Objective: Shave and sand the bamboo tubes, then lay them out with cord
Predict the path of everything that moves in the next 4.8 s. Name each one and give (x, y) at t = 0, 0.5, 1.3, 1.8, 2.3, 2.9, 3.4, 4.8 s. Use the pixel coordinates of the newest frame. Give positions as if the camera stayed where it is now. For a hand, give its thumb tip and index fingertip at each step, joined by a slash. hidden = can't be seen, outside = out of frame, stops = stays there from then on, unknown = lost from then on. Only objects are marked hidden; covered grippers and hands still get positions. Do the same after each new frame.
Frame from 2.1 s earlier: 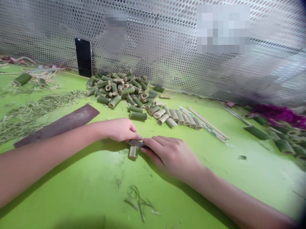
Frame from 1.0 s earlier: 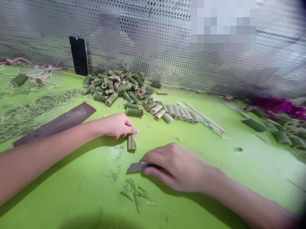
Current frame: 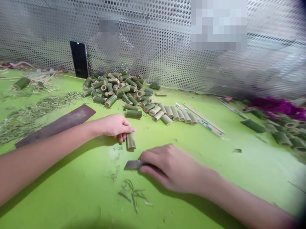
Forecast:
short shaved bamboo tube: (131, 141) (132, 146) (130, 145) (132, 146) (129, 148) (129, 148) (125, 139) (128, 143)
red and black utility knife: (144, 165) (143, 142) (151, 142) (143, 141) (146, 146) (140, 144) (139, 176) (152, 143)
left hand: (140, 136)/(126, 139) (140, 137)/(127, 140) (139, 139)/(127, 141) (136, 137)/(126, 140) (136, 140)/(126, 142) (137, 142)/(122, 140) (135, 136)/(121, 136) (135, 138)/(124, 139)
right hand: (140, 164)/(143, 168) (140, 144)/(143, 146) (147, 145)/(148, 149) (140, 142)/(143, 146) (143, 147)/(147, 151) (136, 147)/(142, 150) (135, 176)/(144, 178) (145, 145)/(146, 148)

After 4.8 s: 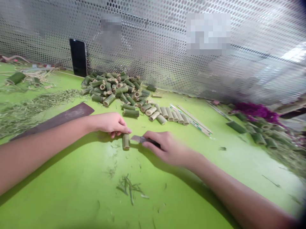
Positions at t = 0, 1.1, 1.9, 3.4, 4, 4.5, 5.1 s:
red and black utility knife: (149, 141) (150, 144) (138, 138) (139, 154) (137, 138) (137, 139) (149, 160)
left hand: (133, 136)/(122, 137) (131, 134)/(119, 136) (130, 135)/(119, 136) (135, 130)/(122, 134) (133, 134)/(120, 137) (136, 136)/(119, 137) (135, 138)/(123, 139)
right hand: (142, 143)/(143, 146) (141, 148)/(143, 153) (133, 140)/(135, 141) (132, 154)/(137, 159) (134, 140)/(137, 141) (133, 142)/(137, 146) (140, 161)/(147, 167)

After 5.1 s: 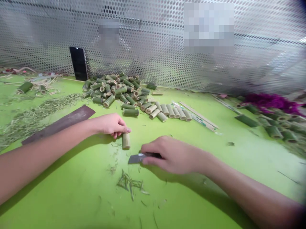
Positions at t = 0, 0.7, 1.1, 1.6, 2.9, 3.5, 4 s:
short shaved bamboo tube: (126, 141) (128, 144) (125, 134) (128, 140) (124, 123) (122, 133) hidden
red and black utility knife: (148, 156) (139, 140) (146, 164) (138, 135) (153, 128) (161, 130) (165, 130)
left hand: (135, 136)/(124, 138) (136, 136)/(122, 138) (131, 129)/(123, 134) (138, 133)/(121, 134) (131, 117)/(126, 120) (129, 131)/(128, 127) (63, 133)/(61, 121)
right hand: (141, 159)/(148, 165) (134, 143)/(138, 145) (138, 166)/(146, 171) (134, 137)/(136, 138) (147, 126)/(148, 126) (164, 128)/(167, 133) (125, 159)/(126, 156)

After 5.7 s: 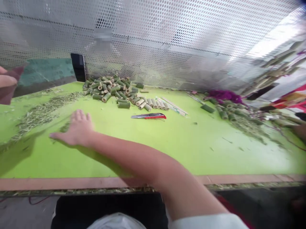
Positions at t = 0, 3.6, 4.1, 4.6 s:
right hand: (47, 135)/(74, 112) (109, 125)/(116, 110) (40, 123)/(61, 107) (131, 111)/(132, 117)

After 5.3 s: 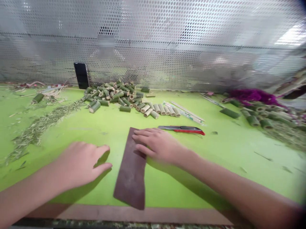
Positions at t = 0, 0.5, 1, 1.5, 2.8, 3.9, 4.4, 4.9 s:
brown sandpaper strip: (132, 167) (148, 163) (148, 171) (147, 168) (148, 155) hidden hidden (148, 153)
left hand: (108, 160)/(105, 155) (140, 181)/(141, 159) (141, 184)/(133, 172) (141, 183)/(142, 160) (146, 184)/(144, 160) unknown
right hand: (134, 146)/(131, 139) (109, 129)/(119, 115) (54, 143)/(59, 127) (90, 117)/(95, 112) (93, 94)/(91, 94) (93, 93)/(94, 91) (88, 92)/(89, 89) (90, 85)/(92, 85)

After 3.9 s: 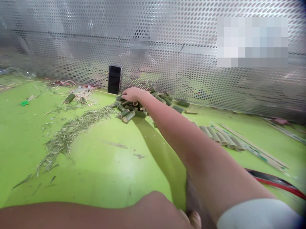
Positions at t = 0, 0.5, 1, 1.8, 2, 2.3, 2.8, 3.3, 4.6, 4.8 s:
brown sandpaper strip: hidden hidden (196, 201) (188, 207) (185, 205) (183, 204) (180, 204) (169, 189) (165, 214) (161, 203)
right hand: (121, 99)/(122, 97) (116, 98)/(117, 94) (121, 91)/(122, 91) (205, 162)/(204, 165) (200, 174)/(200, 176) (207, 177)/(203, 179) (219, 160)/(204, 172) (216, 165)/(207, 168) (177, 184)/(171, 162) (171, 179)/(162, 158)

